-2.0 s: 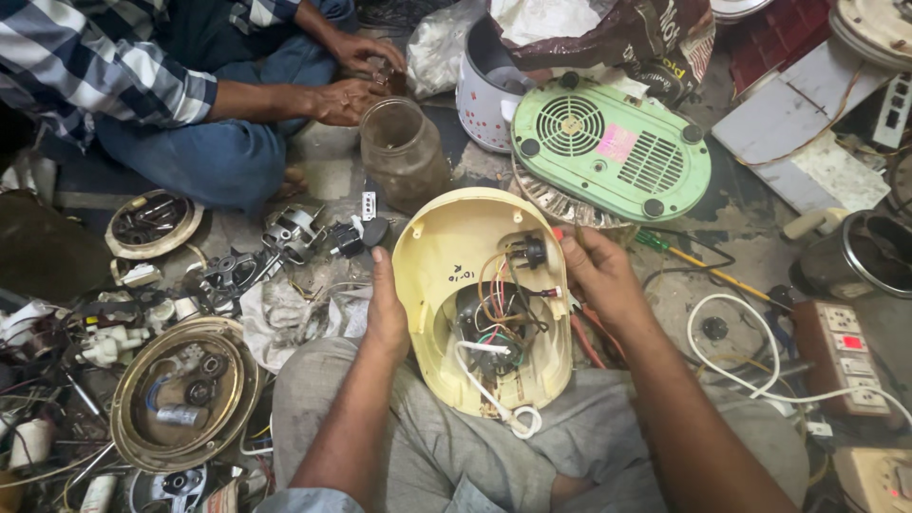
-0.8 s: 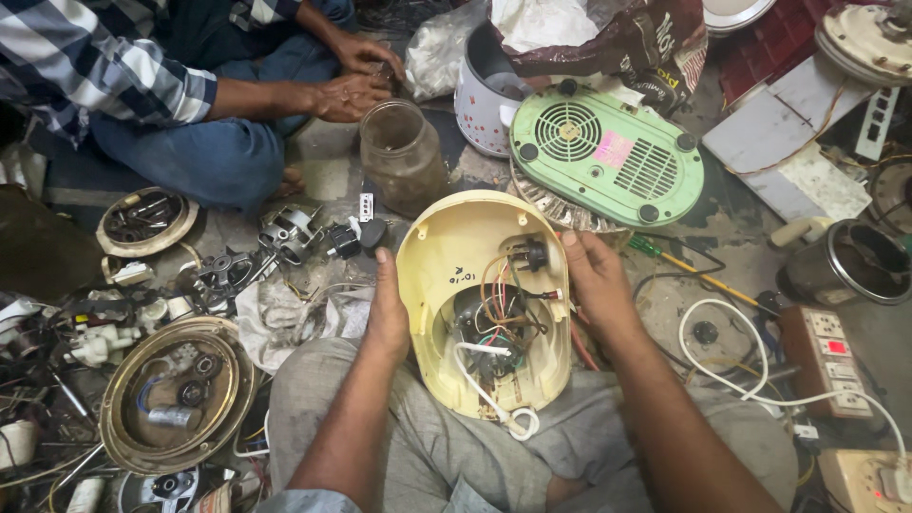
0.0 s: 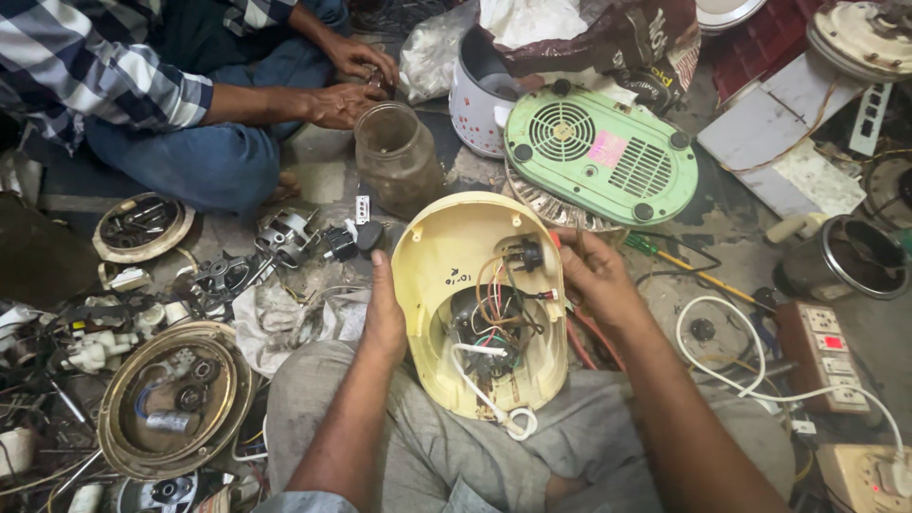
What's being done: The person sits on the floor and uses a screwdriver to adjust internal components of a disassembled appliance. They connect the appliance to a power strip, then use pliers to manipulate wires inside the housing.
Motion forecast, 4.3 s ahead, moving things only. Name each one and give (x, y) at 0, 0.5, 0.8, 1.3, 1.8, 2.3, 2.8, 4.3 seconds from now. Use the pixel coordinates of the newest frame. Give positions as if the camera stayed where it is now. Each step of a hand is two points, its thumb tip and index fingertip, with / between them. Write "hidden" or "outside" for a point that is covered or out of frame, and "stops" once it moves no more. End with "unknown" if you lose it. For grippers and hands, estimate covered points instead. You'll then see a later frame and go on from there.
cream mixer housing with motor and wires: (479, 305) (472, 314) (556, 276) (560, 273) (553, 234) (543, 230) (537, 243) (531, 254)
left hand: (374, 256)/(423, 246) (359, 249)/(408, 231) (472, 237)/(497, 215) (451, 222)/(485, 210) (455, 185)/(487, 186) (443, 183)/(477, 187) (442, 195)/(478, 195) (442, 200)/(460, 204)
right hand: (558, 250)/(545, 235) (701, 301)/(685, 284) outside (640, 203)/(621, 198) (638, 172)/(615, 175) (623, 174)/(608, 160) (619, 176)/(598, 184) (626, 192)/(597, 195)

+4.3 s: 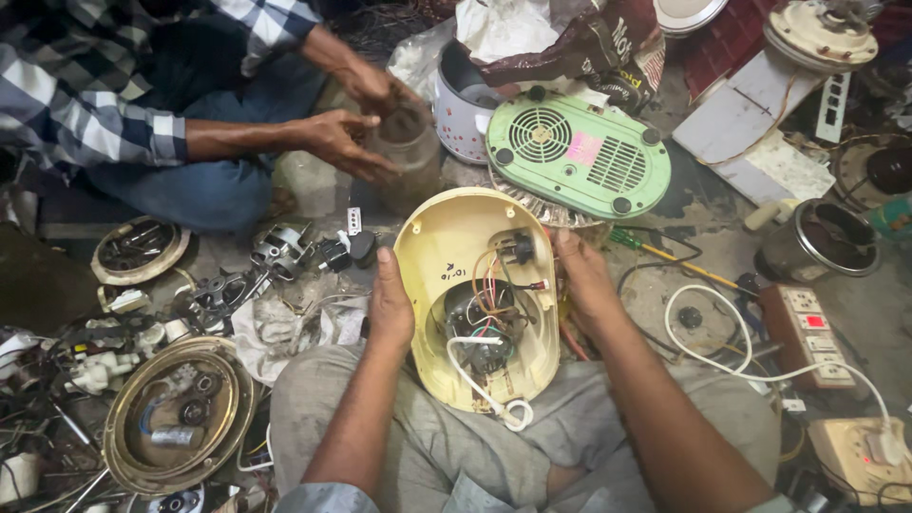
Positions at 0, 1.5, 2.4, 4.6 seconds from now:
cream mixer housing with motor and wires: (477, 299) (483, 318) (500, 294) (516, 297)
white power cord with plug: (741, 372) (741, 372) (741, 372) (708, 380)
left hand: (382, 253)/(408, 250) (386, 270)/(414, 261) (431, 232)/(438, 216) (451, 227)/(456, 224)
right hand: (565, 235)/(541, 235) (561, 254)/(540, 261) (574, 249)/(565, 230) (885, 414)/(885, 408)

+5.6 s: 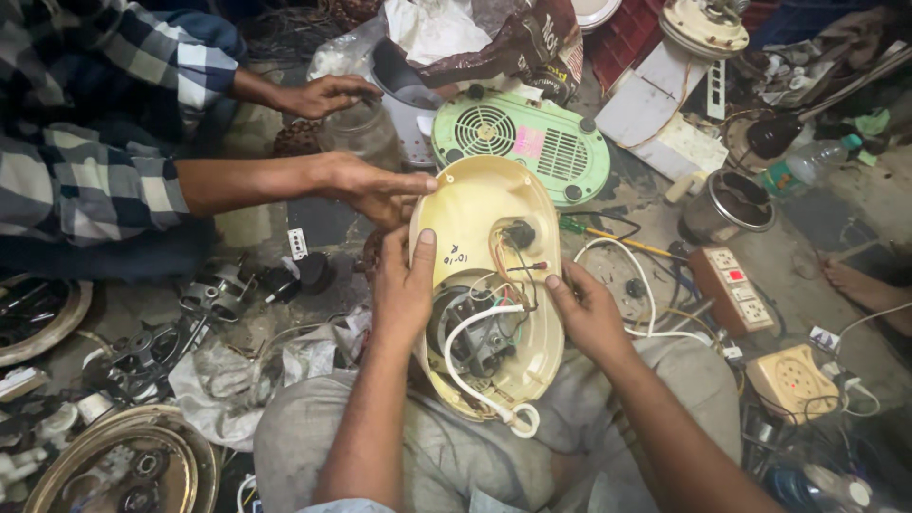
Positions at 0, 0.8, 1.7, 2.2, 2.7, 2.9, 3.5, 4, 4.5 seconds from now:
cream mixer housing with motor and wires: (487, 288) (466, 283) (458, 284) (459, 283) (462, 282) (458, 285) (453, 285) (451, 277) (452, 277)
left hand: (428, 236)/(415, 228) (405, 246)/(386, 232) (449, 265)/(454, 257) (452, 268)/(457, 258) (453, 264)/(463, 242) (448, 266)/(460, 242) (458, 255)/(455, 222) stops
right hand: (549, 280)/(547, 260) (527, 269)/(526, 246) (524, 268)/(525, 245) (525, 268)/(527, 243) (525, 266)/(526, 242) (523, 266)/(524, 242) (519, 266)/(520, 241) (505, 254)/(502, 230) (501, 254)/(499, 236)

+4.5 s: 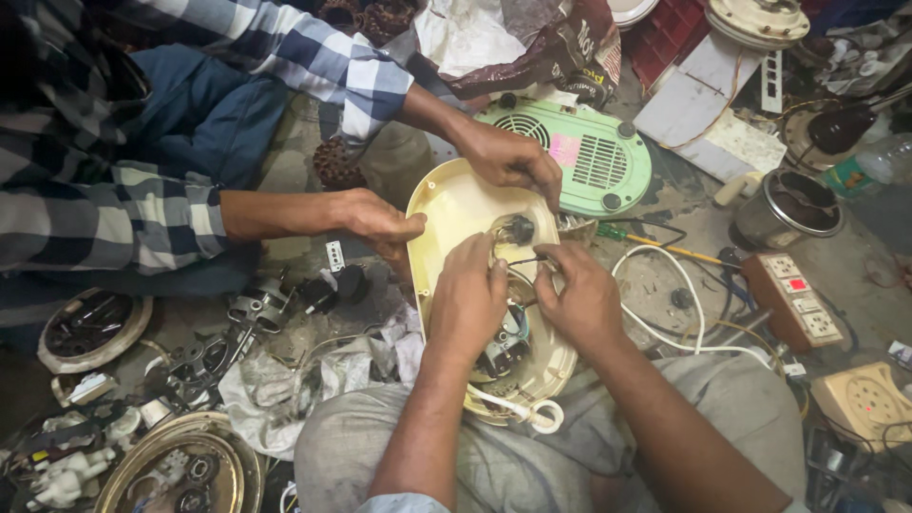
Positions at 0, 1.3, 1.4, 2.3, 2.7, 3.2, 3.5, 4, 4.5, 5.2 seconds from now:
left hand: (498, 263)/(488, 236) (472, 241)/(469, 226) (474, 243)/(470, 229) (477, 231)/(473, 221) (482, 236)/(475, 226) (485, 238)/(483, 231) (486, 239)/(483, 232) (486, 239)/(484, 231) (487, 243)/(483, 229) (491, 247)/(490, 235)

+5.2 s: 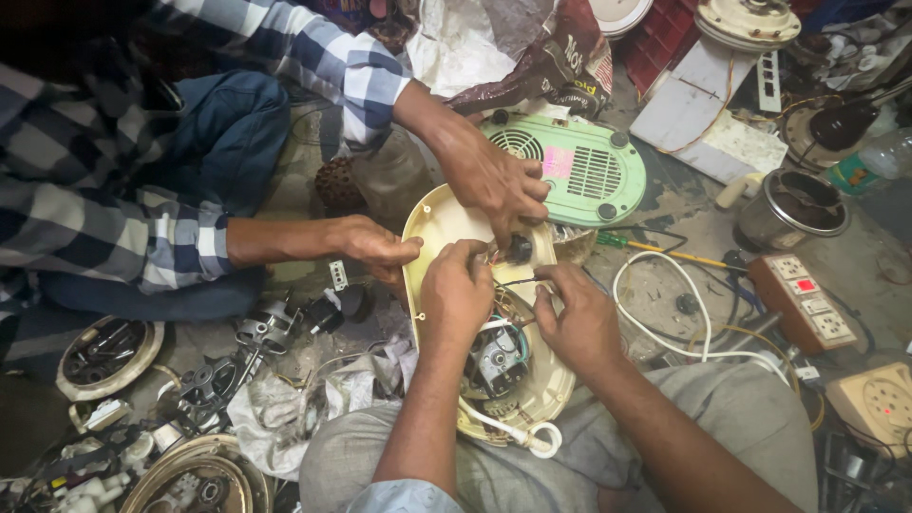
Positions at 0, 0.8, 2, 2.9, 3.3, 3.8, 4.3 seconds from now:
cream mixer housing with motor and wires: (487, 313) (487, 313) (495, 310) (499, 305) (496, 307) (496, 297) (493, 293)
small yellow-handled screwdriver: hidden hidden (567, 268) (533, 245) (576, 250) (606, 275) (582, 279)
left hand: (484, 260)/(483, 248) (472, 262)/(468, 243) (484, 268)/(479, 264) (489, 267)/(482, 269) (481, 278)/(478, 263) (469, 267)/(466, 242) (513, 269)/(502, 268)
right hand: (539, 289)/(539, 273) (539, 287)/(539, 271) (570, 286)/(571, 254) (537, 256)/(531, 243) (598, 264)/(595, 239) (587, 291)/(588, 255) (553, 287)/(551, 269)

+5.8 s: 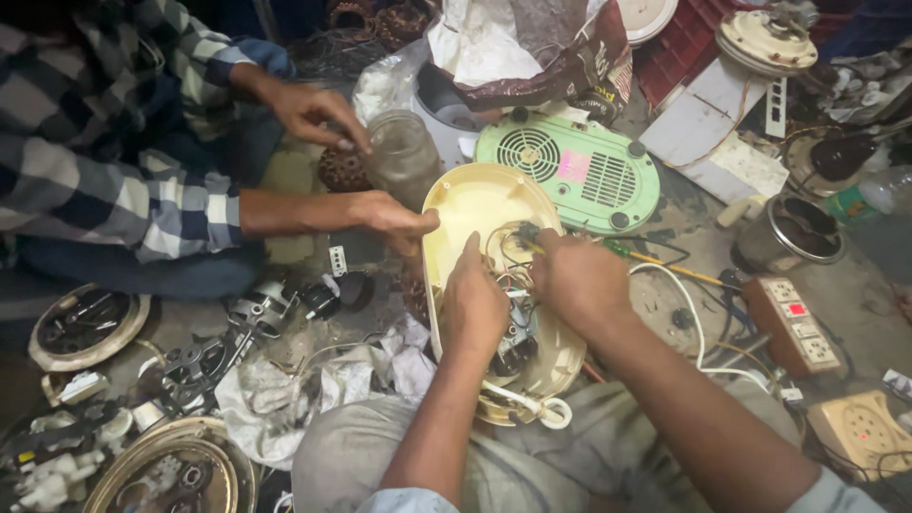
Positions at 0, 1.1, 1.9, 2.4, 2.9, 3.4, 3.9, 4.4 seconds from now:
cream mixer housing with motor and wires: (502, 292) (502, 278) (502, 288) (496, 304) (490, 306) (487, 306) (487, 301) (488, 312)
small yellow-handled screwdriver: hidden (565, 205) (541, 186) (573, 231) (574, 251) (573, 249) (569, 243) (566, 243)
left hand: (491, 276)/(475, 239) (496, 234)/(496, 225) (496, 254)/(496, 244) (502, 272)/(496, 259) (499, 267)/(504, 255) (498, 262)/(500, 251) (505, 257)/(504, 251) (510, 247)/(505, 243)
right hand: (540, 262)/(547, 247) (559, 208)/(564, 198) (560, 175)/(555, 164) (573, 242)/(578, 226) (563, 254)/(572, 238) stops

